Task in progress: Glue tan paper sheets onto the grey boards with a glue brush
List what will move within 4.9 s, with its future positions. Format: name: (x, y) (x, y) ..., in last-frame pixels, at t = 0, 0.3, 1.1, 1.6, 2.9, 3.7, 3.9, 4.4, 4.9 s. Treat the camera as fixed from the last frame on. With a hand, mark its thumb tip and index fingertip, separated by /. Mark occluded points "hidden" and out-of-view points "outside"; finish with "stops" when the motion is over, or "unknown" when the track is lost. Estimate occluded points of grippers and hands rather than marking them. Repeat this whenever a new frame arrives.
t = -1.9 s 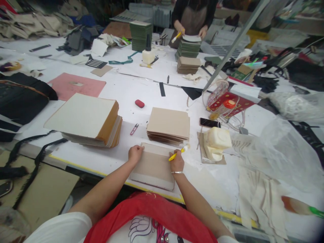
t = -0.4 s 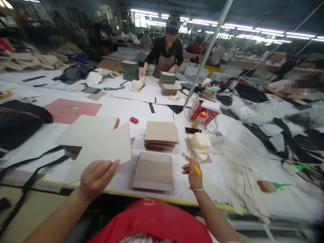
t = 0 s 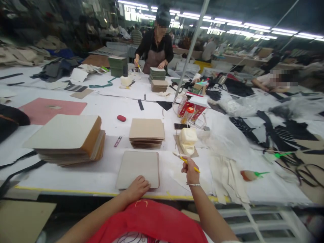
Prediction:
yellow glue brush: (186, 162) (211, 159) (197, 157) hidden (160, 158) (181, 155) (177, 151) (160, 148) (164, 165)
tan paper sheet: (147, 128) (147, 128) (147, 128) (147, 128) (147, 128) (148, 129) (148, 129) (123, 130) (137, 160)
left hand: (147, 188)/(150, 186) (139, 188)/(142, 173) (130, 172)/(125, 162) (144, 190)/(146, 180) (140, 191)/(145, 181) (141, 138)/(144, 128) (139, 140)/(142, 132) (132, 144)/(131, 139) (129, 166)/(131, 163)
right hand: (187, 160)/(183, 158) (208, 155)/(205, 154) (194, 157)/(194, 154) unknown

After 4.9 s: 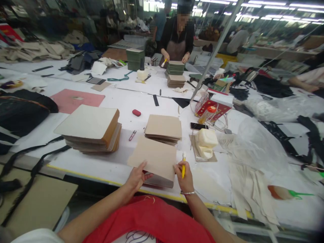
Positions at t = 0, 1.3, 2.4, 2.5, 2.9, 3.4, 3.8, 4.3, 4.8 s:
yellow glue brush: (183, 167) (176, 166) (175, 155) (170, 151) (161, 149) (191, 169) (184, 164) (186, 160) (179, 157)
white strip: hidden hidden hidden hidden hidden hidden hidden (173, 161) (157, 157)
left hand: (147, 163)/(148, 161) (139, 162)/(136, 168) (141, 164)/(146, 162) (142, 165)/(146, 162) (145, 168)/(146, 161) (146, 169)/(147, 163) (146, 169)/(147, 163) (174, 170)/(173, 167) (152, 166)/(152, 165)
right hand: (176, 166)/(179, 165) (173, 166)/(173, 165) (170, 154)/(171, 150) (167, 150)/(166, 147) (159, 147)/(159, 149) (187, 167)/(187, 165) (183, 168)/(182, 166) (178, 159)/(182, 158) (173, 154)/(175, 153)

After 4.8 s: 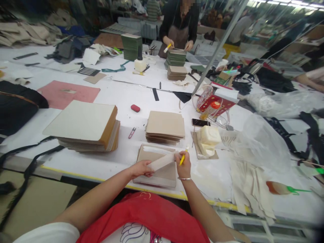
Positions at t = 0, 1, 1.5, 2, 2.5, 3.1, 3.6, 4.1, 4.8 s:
yellow glue brush: (183, 158) (178, 151) (178, 156) (161, 166) (173, 169) (178, 177) (172, 158) (155, 148) (182, 183)
grey board: (81, 120) (81, 120) (84, 120) (119, 157) (148, 163) (159, 164) (156, 165) stops
grey board: hidden hidden hidden (89, 131) (118, 151) stops
white strip: (162, 162) (155, 149) (160, 158) (160, 158) hidden hidden hidden hidden hidden
left hand: (155, 169)/(155, 167) (142, 147)/(139, 148) (89, 143)/(85, 133) (139, 186)/(144, 182) (125, 140)/(125, 133) (148, 186)/(151, 177) (147, 185)/(150, 183) (149, 187)/(150, 185) (150, 183)/(157, 178)
right hand: (177, 155)/(180, 154) (173, 151)/(177, 147) (172, 156)/(174, 153) (153, 167)/(156, 164) (167, 169)/(169, 168) (172, 175)/(174, 172) (172, 156)/(167, 155) (152, 147)/(152, 148) (181, 180)/(178, 182)

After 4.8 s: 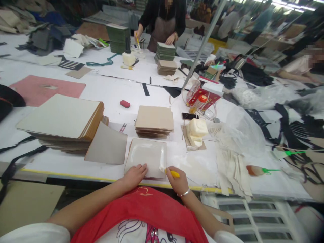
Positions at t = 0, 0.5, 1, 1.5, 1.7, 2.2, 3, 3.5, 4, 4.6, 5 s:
yellow glue brush: (171, 172) (142, 148) (147, 154) (191, 145) (193, 147) (171, 130) (174, 159) (170, 158) stops
tan paper sheet: (154, 117) (154, 117) (154, 117) (156, 118) (156, 118) (123, 89) (151, 156) (148, 156) stops
left hand: (141, 175)/(148, 170) (143, 176)/(148, 170) (144, 176)/(147, 171) (152, 128)/(155, 119) (150, 127)/(153, 122) (128, 112)/(127, 109) (132, 158)/(131, 161) (130, 157)/(129, 160) stops
right hand: (169, 169)/(167, 172) (140, 145)/(138, 149) (145, 153)/(143, 156) (190, 140)/(189, 135) (190, 144)/(187, 141) (167, 129)/(168, 127) (170, 158)/(171, 158) (165, 156)/(166, 156) stops

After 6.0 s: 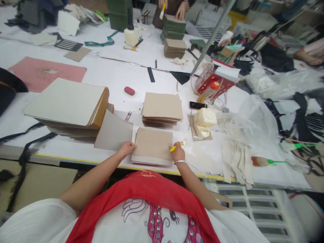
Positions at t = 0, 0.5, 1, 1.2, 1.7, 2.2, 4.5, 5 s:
yellow glue brush: (177, 146) (177, 147) (176, 147) (176, 147) (176, 147) (177, 147) (155, 131) (200, 147)
left hand: (137, 146)/(134, 149) (139, 145)/(134, 148) (139, 146)/(135, 149) (140, 146)/(135, 148) (140, 145)/(134, 148) (140, 145)/(135, 148) (145, 152)/(148, 144) (146, 152)/(148, 145)
right hand: (171, 147)/(174, 146) (170, 147)/(174, 146) (170, 147)/(174, 146) (170, 147)/(174, 146) (172, 147)/(175, 146) (172, 147)/(175, 146) (152, 132)/(154, 129) (196, 145)/(194, 143)

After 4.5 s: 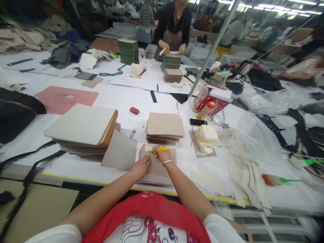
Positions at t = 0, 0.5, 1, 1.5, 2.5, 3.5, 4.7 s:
yellow glue brush: (158, 148) (203, 164) (192, 175) (204, 169) (181, 153) (177, 151) (195, 167)
white strip: hidden hidden hidden (191, 171) (159, 150) stops
left hand: (149, 170)/(152, 161) (149, 170)/(152, 163) (150, 170)/(153, 162) (166, 171)/(167, 158) (146, 151)/(143, 154) (147, 147)/(144, 150) (149, 157)/(148, 155)
right hand: (156, 149)/(158, 146) (199, 163)/(197, 160) (192, 179)/(190, 175) (195, 168)/(198, 165) (174, 151)/(177, 151) (174, 152)/(174, 150) (193, 169)/(190, 166)

